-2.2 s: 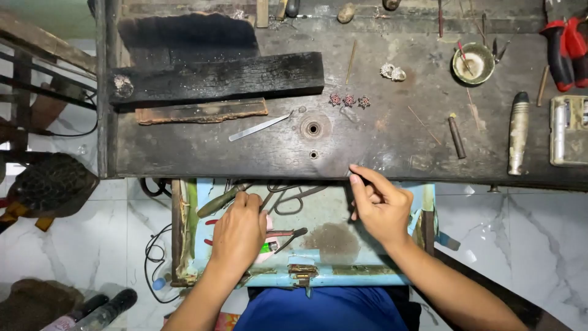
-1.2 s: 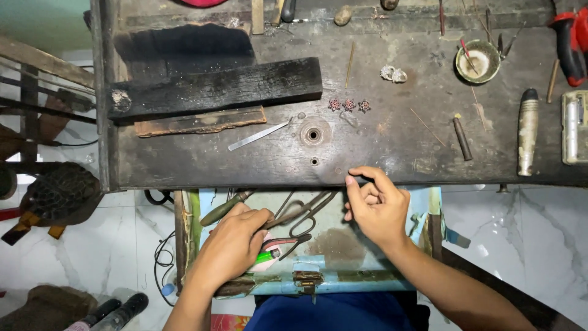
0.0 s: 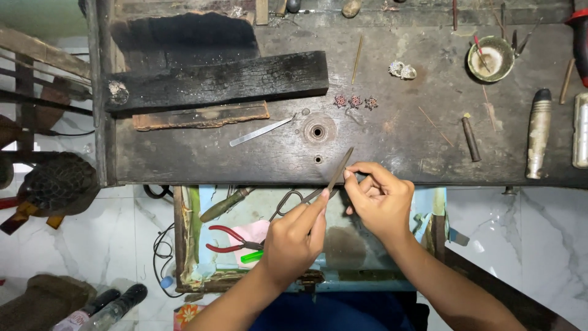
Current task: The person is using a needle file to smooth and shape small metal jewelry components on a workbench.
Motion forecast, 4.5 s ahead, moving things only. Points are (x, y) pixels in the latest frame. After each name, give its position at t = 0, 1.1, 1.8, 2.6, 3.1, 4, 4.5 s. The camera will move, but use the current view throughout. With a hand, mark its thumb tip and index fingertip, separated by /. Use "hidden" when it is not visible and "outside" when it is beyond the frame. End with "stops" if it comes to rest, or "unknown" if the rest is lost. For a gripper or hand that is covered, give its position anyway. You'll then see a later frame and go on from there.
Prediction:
metal needle file: (334, 180) (327, 189) (335, 182) (339, 166) (339, 164) (323, 189) (330, 186)
left hand: (319, 211)/(326, 192) (316, 225)/(319, 204) (324, 217)/(327, 196) (328, 198)/(331, 179) (327, 199)/(330, 177) (311, 224)/(314, 205) (316, 219)/(322, 201)

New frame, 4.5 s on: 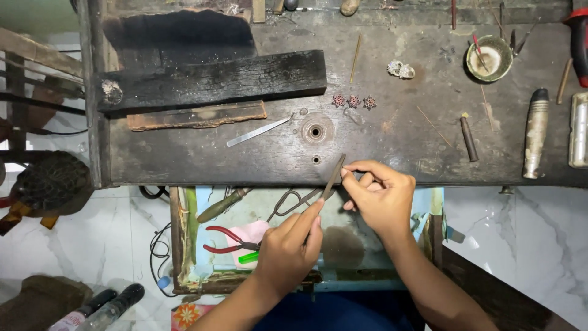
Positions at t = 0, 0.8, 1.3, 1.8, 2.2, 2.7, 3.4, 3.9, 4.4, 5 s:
metal needle file: (329, 187) (329, 185) (331, 182) (338, 163) (332, 178) (310, 186) (322, 193) (327, 183) (333, 166) (312, 185)
left hand: (315, 220)/(321, 201) (319, 217)/(328, 198) (319, 211)/(328, 193) (325, 194)/(329, 174) (318, 210)/(324, 190) (299, 222)/(301, 204) (309, 229)/(314, 209) (312, 216)/(318, 198) (319, 200)/(323, 180) (300, 221)/(302, 204)
right hand: (343, 171)/(343, 177) (344, 174)/(342, 169) (346, 173)/(344, 169) (344, 170)/(343, 175) (344, 170)/(343, 175) (341, 168)/(341, 155) (342, 171)/(342, 172) (343, 170)/(342, 174) (343, 169)/(341, 172) (343, 174)/(339, 163)

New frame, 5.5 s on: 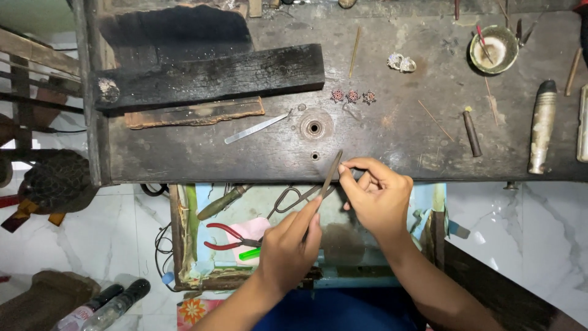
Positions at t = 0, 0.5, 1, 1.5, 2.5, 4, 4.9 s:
metal needle file: (327, 181) (334, 160) (334, 161) (327, 161) (321, 191) (324, 185) (311, 181)
left hand: (314, 217)/(318, 198) (322, 192)/(330, 175) (322, 196)/(325, 177) (317, 200)/(318, 179) (309, 226)/(313, 207) (315, 220)/(317, 201) (301, 218)/(302, 202)
right hand: (343, 168)/(342, 170) (344, 170)/(341, 165) (344, 167)/(341, 170) (343, 166)/(342, 170) (342, 168)/(340, 168) (341, 168)/(338, 169) (335, 162)/(339, 148)

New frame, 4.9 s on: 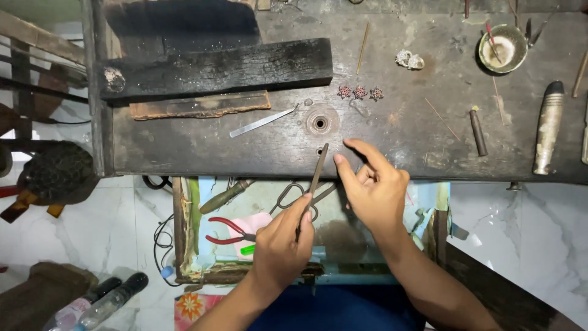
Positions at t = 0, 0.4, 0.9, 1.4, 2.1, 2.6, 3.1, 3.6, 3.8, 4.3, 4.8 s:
metal needle file: (316, 176) (320, 182) (327, 184) (329, 177) (333, 148) (327, 147) (317, 176) (328, 184) (335, 163) (335, 153) (329, 157)
left hand: (306, 213)/(307, 197) (309, 219)/(311, 201) (316, 220)/(319, 201) (320, 211)/(327, 193) (323, 185)/(330, 166) (317, 188)/(318, 169) (307, 214)/(306, 196) (317, 219)/(319, 200) (322, 196)/(331, 179) (325, 188)/(333, 171) (319, 195)/(319, 176)
right hand: (340, 158)/(345, 144) (349, 166)/(357, 159) (346, 162)/(345, 165) (346, 167)/(344, 162) (346, 166)/(344, 161) (346, 163)/(345, 165) (346, 167)/(335, 160) (347, 164)/(347, 166) stops

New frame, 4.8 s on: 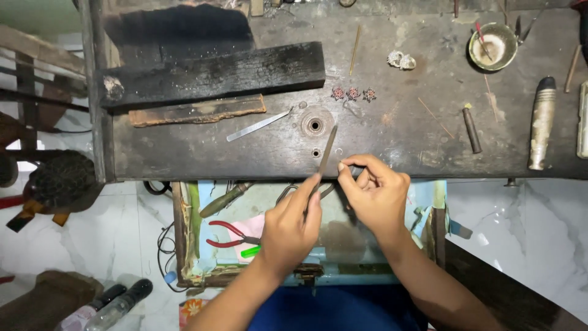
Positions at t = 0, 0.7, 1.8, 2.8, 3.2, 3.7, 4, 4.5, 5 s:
metal needle file: (325, 158) (321, 184) (314, 176) (328, 182) (328, 179) (330, 172) (322, 159) (310, 180) (320, 186)
tiny metal ring: (339, 152) (337, 160) (338, 160) (340, 165) (339, 165) (338, 165) (337, 166) (333, 166) (339, 166)
left hand: (316, 196)/(316, 177) (310, 220)/(312, 202) (303, 213)/(304, 196) (321, 217)/(327, 198) (321, 213)/(328, 194) (319, 207)/(321, 188) (310, 198)/(311, 180) (300, 217)/(300, 201) (309, 223)/(311, 206)

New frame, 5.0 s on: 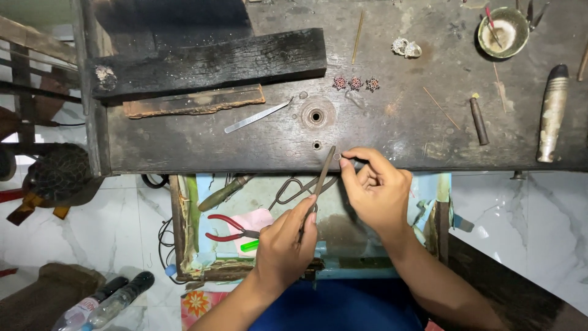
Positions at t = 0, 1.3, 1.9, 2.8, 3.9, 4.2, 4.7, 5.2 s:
metal needle file: (322, 178) (334, 136) (324, 181) (333, 156) (331, 158) (327, 171) (317, 173) (328, 153)
left hand: (310, 216)/(312, 198) (323, 174)/(325, 155) (313, 218)/(315, 199) (322, 190)/(329, 172) (318, 194)/(321, 173) (315, 207)/(317, 187) (305, 210)/(306, 192) (318, 184)/(325, 167)

